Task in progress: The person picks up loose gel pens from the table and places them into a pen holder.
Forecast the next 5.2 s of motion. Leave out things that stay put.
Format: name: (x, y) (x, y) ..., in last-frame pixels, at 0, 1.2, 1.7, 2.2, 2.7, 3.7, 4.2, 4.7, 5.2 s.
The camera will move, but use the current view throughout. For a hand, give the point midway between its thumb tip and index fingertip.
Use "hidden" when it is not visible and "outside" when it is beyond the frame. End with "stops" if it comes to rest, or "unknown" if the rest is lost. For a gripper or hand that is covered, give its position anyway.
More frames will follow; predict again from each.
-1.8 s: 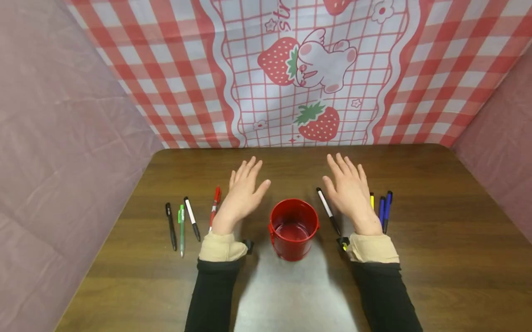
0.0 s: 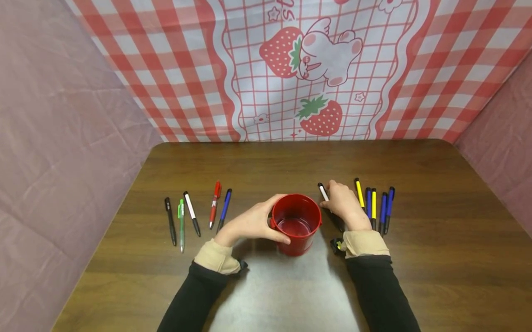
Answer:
white pen with black grip: (328, 202) (334, 188) (337, 185) (337, 171) (336, 168) (320, 182) (313, 197) (306, 209) (303, 215)
right hand: (328, 196) (336, 176) (340, 165) (347, 152) (349, 147) (330, 158) (318, 171) (310, 185) (307, 194)

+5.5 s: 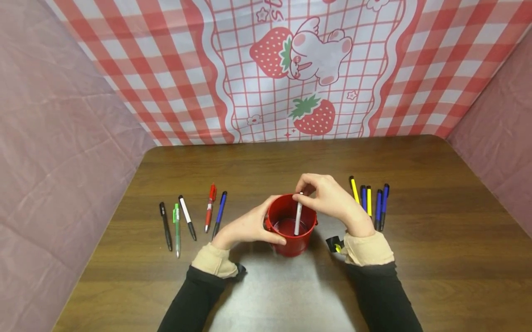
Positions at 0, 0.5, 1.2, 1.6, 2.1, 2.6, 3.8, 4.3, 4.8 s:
yellow pen with black grip: (357, 196) (357, 196) (357, 196) (357, 196) (357, 196) (354, 188) (351, 192) (352, 187) (351, 177)
right hand: (301, 196) (315, 179) (351, 171) (355, 179) (351, 189) (354, 191) (355, 190) (355, 179) (355, 174)

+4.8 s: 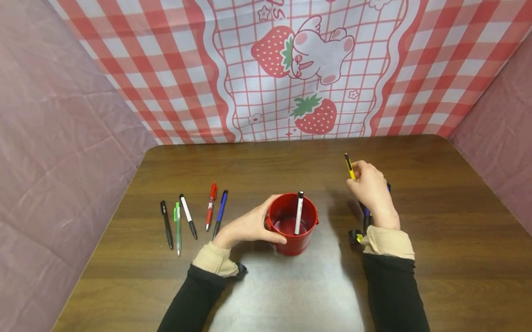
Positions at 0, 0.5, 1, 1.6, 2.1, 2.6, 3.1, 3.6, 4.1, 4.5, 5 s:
yellow pen with black grip: (352, 176) (350, 174) (347, 171) (342, 164) (323, 176) (307, 190) (308, 195) (300, 200) (297, 204) stops
right hand: (356, 173) (353, 169) (350, 165) (346, 158) (326, 169) (313, 183) (312, 183) (304, 181) (300, 186) stops

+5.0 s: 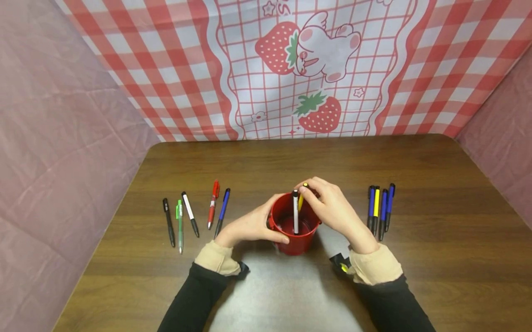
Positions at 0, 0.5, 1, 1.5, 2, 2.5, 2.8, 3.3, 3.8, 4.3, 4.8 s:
blue pen with black grip: (371, 207) (371, 207) (371, 207) (371, 207) (371, 207) (371, 207) hidden hidden hidden (367, 198) (365, 198)
right hand: (303, 189) (304, 193) (305, 195) (302, 198) (301, 197) (316, 188) (334, 182) (352, 184) (374, 196) stops

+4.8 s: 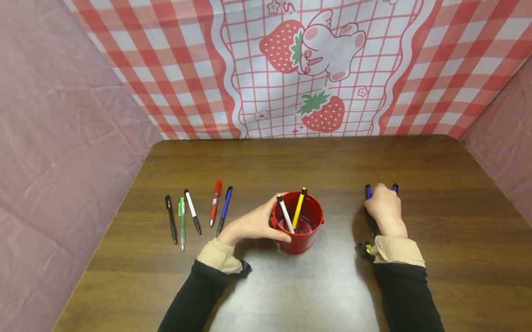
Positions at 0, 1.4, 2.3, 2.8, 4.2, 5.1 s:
blue pen with black grip: (369, 198) (365, 193) (357, 174) (353, 173) (320, 196) (309, 209)
right hand: (377, 200) (373, 179) (365, 166) (363, 164) (327, 179) (317, 191)

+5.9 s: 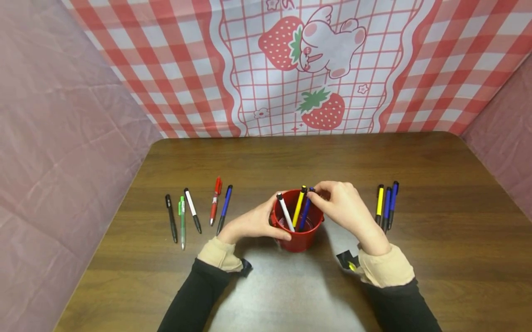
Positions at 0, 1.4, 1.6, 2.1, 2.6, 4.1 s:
yellow pen with black grip: (380, 207) (380, 207) (380, 207) (380, 207) (380, 207) (367, 197)
right hand: (314, 195) (367, 184) (370, 185) (374, 191) (379, 192) (372, 202)

